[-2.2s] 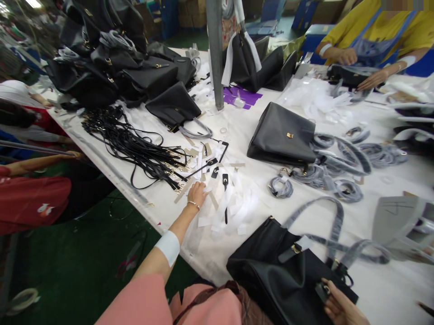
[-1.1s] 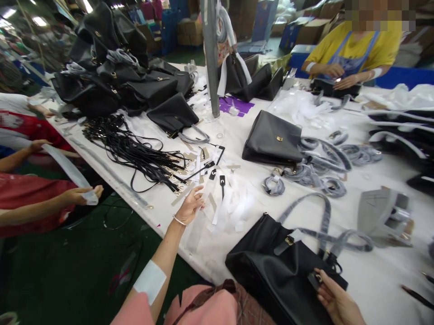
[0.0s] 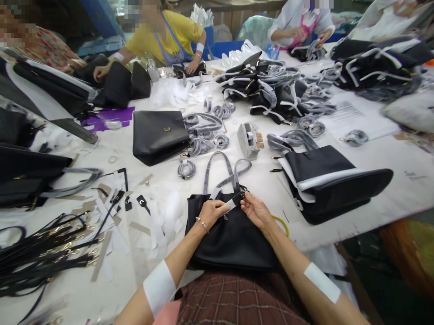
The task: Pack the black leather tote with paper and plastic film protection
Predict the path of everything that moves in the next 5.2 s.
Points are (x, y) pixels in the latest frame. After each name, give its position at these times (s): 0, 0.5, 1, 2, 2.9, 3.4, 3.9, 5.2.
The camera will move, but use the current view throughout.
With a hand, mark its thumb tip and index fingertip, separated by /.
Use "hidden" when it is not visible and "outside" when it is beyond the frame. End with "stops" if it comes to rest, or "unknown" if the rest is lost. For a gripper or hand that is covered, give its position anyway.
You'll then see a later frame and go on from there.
left hand: (230, 207)/(228, 212) (227, 206)/(227, 210) (226, 206)/(226, 208) (225, 204)/(224, 209) (228, 203)/(228, 205) (235, 201)/(233, 203) (238, 194)/(237, 201) (237, 191)/(231, 194)
right hand: (245, 194)/(245, 195) (243, 192)/(243, 194) (242, 192)/(243, 194) (242, 190)/(243, 193) (238, 191)/(237, 193) (239, 190)/(237, 193) (241, 185)/(238, 190) (237, 188)/(237, 193)

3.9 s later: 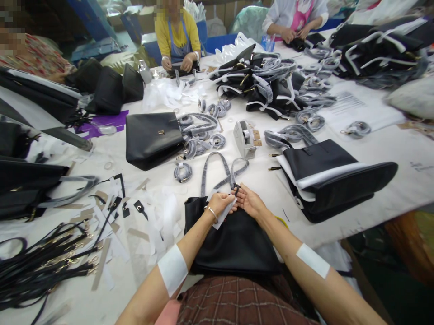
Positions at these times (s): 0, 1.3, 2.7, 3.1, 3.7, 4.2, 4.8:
white protective paper strip: (224, 211) (227, 203) (232, 197) (231, 199) (228, 203) stops
left hand: (236, 195)/(235, 202) (234, 192)/(229, 196) (235, 195)/(235, 201) (235, 197)/(231, 199) (236, 193)/(234, 198) (234, 198)/(228, 198) (235, 194)/(231, 200)
right hand: (238, 186)/(236, 191) (234, 190)/(234, 194) (235, 196)/(236, 195) (235, 196)/(236, 198) (234, 195)/(235, 197) (234, 196)/(235, 199) (235, 186)/(240, 193)

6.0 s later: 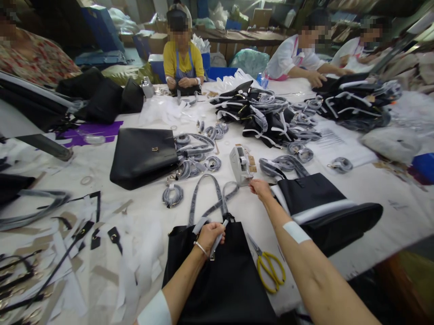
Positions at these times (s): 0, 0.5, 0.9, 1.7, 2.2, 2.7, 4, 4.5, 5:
black leather tote: (216, 274) (218, 280) (217, 279) (217, 280) (216, 279) (216, 279) (213, 281) (219, 291) (211, 284)
white protective paper strip: (218, 238) (219, 239) (219, 239) (221, 233) (223, 227) (225, 228) hidden hidden hidden
piece of clear tape: (238, 194) (226, 226) (226, 225) (224, 226) hidden hidden hidden hidden hidden
left hand: (227, 226)/(222, 231) (227, 226)/(222, 231) (227, 226)/(223, 231) (227, 226)/(221, 234) (226, 227)/(223, 233) (225, 228)/(224, 233) (184, 238)/(184, 231) (193, 247)/(192, 244) (202, 205)/(203, 202)

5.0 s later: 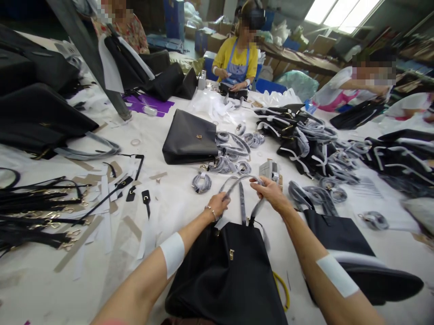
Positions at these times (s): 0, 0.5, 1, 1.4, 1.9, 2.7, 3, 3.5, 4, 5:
black leather tote: (227, 274) (225, 265) (226, 250) (224, 260) (224, 264) (217, 247) (221, 245) (228, 241) (225, 247) (227, 271)
white and brown cardboard strip: (132, 226) (132, 226) (132, 226) (132, 226) (132, 226) (132, 226) (132, 226) (113, 231) (157, 221) (231, 202)
left hand: (229, 200)/(229, 199) (211, 193)/(214, 189) (229, 179)/(231, 167) (241, 223)/(237, 212) (240, 232)/(240, 236) (223, 227)/(222, 233) unknown
right hand: (252, 184)/(251, 183) (236, 189)/(240, 178) (239, 187)/(240, 180) (243, 211)/(235, 208) (241, 215)/(233, 209) (225, 215)/(212, 211) (142, 228)/(146, 226) (121, 234)/(125, 231) unknown

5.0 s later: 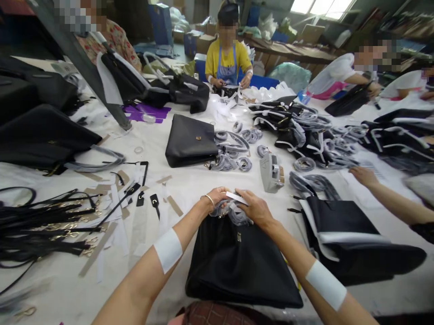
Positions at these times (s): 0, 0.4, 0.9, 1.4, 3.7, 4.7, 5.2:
black leather tote: (237, 260) (239, 257) (237, 253) (235, 243) (239, 250) (235, 244) (236, 242)
white and brown cardboard strip: (235, 197) (232, 188) (234, 193) (231, 186) (232, 187) (236, 191) (238, 186)
left hand: (235, 197)/(230, 195) (233, 191)/(227, 189) (232, 186)/(225, 187) unknown
right hand: (239, 205)/(236, 191) (235, 192)/(232, 190) (237, 197)/(235, 194) (236, 187)/(232, 180) (232, 183)/(233, 183) (234, 178)/(233, 181) (244, 183)/(242, 184)

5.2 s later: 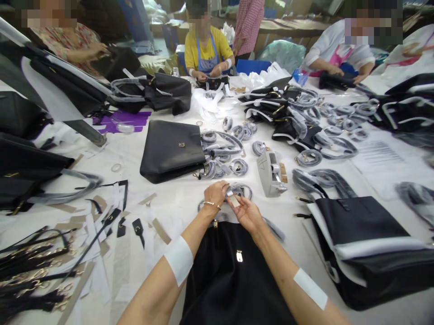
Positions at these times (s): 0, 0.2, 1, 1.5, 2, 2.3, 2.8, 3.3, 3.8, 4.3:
black leather tote: (234, 276) (235, 276) (234, 291) (239, 306) (241, 311) (241, 309) (244, 296) (248, 272) (248, 268) (246, 278)
white and brown cardboard strip: (233, 199) (232, 195) (242, 208) (235, 221) (239, 218) (239, 218) (239, 215) (236, 202) stops
left hand: (227, 186)/(228, 188) (230, 187)/(230, 190) (241, 210)/(241, 207) (236, 221)/(230, 217) (236, 218)/(241, 214) (232, 230)/(242, 213) (241, 218)/(238, 211) (237, 202)/(232, 200) stops
right hand: (238, 194)/(236, 196) (237, 198)/(237, 198) (248, 203)/(241, 206) (240, 226)/(237, 227) (241, 221)/(240, 219) (245, 221)/(241, 218) (243, 220)/(242, 220) (290, 184)/(287, 184) (284, 185)/(281, 187) (284, 200)/(287, 205)

